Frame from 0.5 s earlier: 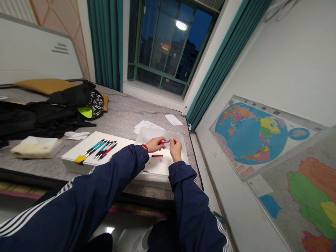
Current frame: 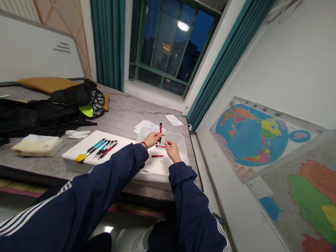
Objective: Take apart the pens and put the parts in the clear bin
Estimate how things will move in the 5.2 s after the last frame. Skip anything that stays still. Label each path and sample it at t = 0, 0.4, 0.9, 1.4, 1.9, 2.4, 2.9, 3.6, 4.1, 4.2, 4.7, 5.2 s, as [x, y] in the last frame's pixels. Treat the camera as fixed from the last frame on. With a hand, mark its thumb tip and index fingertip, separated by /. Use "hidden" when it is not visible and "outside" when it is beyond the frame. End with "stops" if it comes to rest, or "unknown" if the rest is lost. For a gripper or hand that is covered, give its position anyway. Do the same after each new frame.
red pen with black end: [161, 132] [160, 132] [160, 132] [159, 130] [159, 131] [160, 133] [160, 133] [162, 139] [162, 139] [162, 139] [163, 138] [161, 134]
black pen grip: [160, 140] [164, 139] [164, 139] [164, 136] [165, 136] [165, 137] [165, 138] hidden hidden hidden [163, 146] [165, 141]
right hand: [165, 141]/[164, 143] [164, 140]/[161, 144] [165, 139]/[162, 144] [166, 138]/[166, 142] [167, 138]/[165, 142] [167, 138]/[165, 143] [167, 139]/[164, 142] [161, 145]/[159, 147] [161, 146]/[160, 149] [161, 146]/[160, 149] [163, 141]/[165, 146] [166, 139]/[165, 142]

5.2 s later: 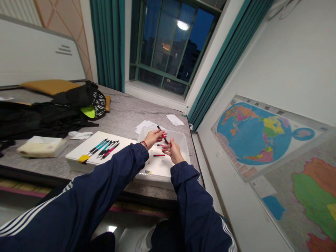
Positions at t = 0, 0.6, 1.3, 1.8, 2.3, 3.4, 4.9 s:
red pen with black end: [162, 134] [161, 133] [160, 133] [155, 129] [158, 131] [161, 133] [163, 158]
black pen grip: [166, 141] [167, 141] [169, 143] [168, 147] [171, 140] [160, 159] [160, 159]
left hand: [165, 131]/[165, 133] [164, 131]/[164, 133] [163, 130]/[162, 133] [159, 127]/[158, 127] [162, 130]/[161, 130] [165, 133]/[164, 134] [154, 131]/[160, 130]
right hand: [168, 138]/[166, 142] [167, 139]/[166, 141] [164, 143]/[165, 142] [164, 148]/[163, 147] [168, 140]/[168, 139] [166, 144]/[165, 145] [168, 145]/[166, 146]

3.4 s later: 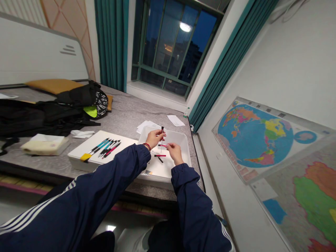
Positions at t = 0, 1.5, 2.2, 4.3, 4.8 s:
red pen with black end: [162, 134] [163, 159] stops
red pen with black end: [111, 150] [111, 150] hidden [164, 142] [165, 143]
black pen grip: [107, 154] hidden hidden [169, 141] [169, 143]
left hand: [166, 134]/[165, 134] [155, 131]/[162, 130] [115, 151]/[115, 148] [166, 143]/[164, 143] [166, 143]/[164, 144]
right hand: [166, 145]/[166, 145] [169, 146]/[167, 147] [168, 145]/[165, 146] [173, 136]/[173, 144] [171, 138]/[169, 145]

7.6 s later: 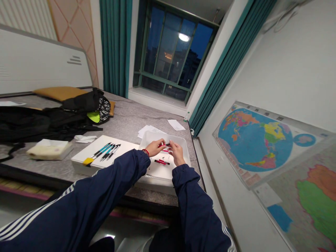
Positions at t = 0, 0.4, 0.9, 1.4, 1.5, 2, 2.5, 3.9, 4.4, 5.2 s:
red pen with black end: [163, 145] [163, 145] [164, 145] [164, 145] [163, 146] [163, 145] [165, 148] [160, 148] [167, 149] [170, 148]
black pen grip: [167, 145] [167, 144] [168, 145] [168, 144] [168, 145] [171, 144] [161, 160] stops
left hand: [166, 146]/[165, 146] [165, 144]/[164, 147] [166, 147]/[165, 149] [162, 147]/[164, 148] [164, 146]/[163, 149] [165, 145]/[161, 149] [165, 147]/[163, 151] [163, 143]/[164, 143] [165, 152]/[165, 152] [162, 152]/[163, 154]
right hand: [170, 142]/[169, 145] [169, 143]/[170, 142] [168, 143]/[170, 147] [169, 144]/[171, 143] [169, 144]/[170, 143] [174, 141]/[175, 142] [166, 145]/[166, 146] [162, 151]/[162, 151] [172, 142]/[172, 144] [176, 141]/[175, 144]

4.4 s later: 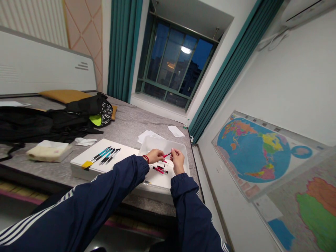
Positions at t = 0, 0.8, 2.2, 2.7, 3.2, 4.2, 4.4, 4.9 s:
left hand: [164, 158]/[164, 158] [162, 158]/[162, 160] [166, 156]/[164, 156] [165, 151]/[164, 152] [165, 149]/[162, 155] [163, 147]/[160, 155] [163, 147]/[161, 153] [165, 149]/[164, 150]
right hand: [172, 149]/[172, 150] [176, 148]/[174, 150] [171, 149]/[169, 153] [173, 150]/[170, 157] unknown

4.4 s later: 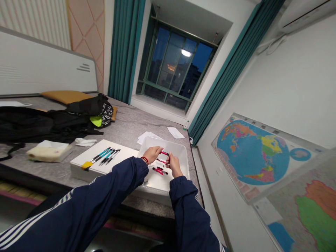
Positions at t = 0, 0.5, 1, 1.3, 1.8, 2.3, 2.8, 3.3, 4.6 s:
left hand: [163, 148]/[161, 155] [164, 150]/[164, 151] [165, 152]/[164, 150] [165, 149]/[163, 151] [163, 147]/[159, 152] [163, 148]/[163, 145] [163, 150]/[165, 148] [165, 150]/[164, 149] [160, 145]/[157, 152]
right hand: [170, 152]/[167, 159] [171, 152]/[168, 158] [171, 154]/[168, 159] [171, 151]/[170, 158] [167, 152]/[165, 157] [161, 159]/[162, 159] [165, 160]/[167, 152] [161, 162]/[159, 163] [170, 152]/[169, 157]

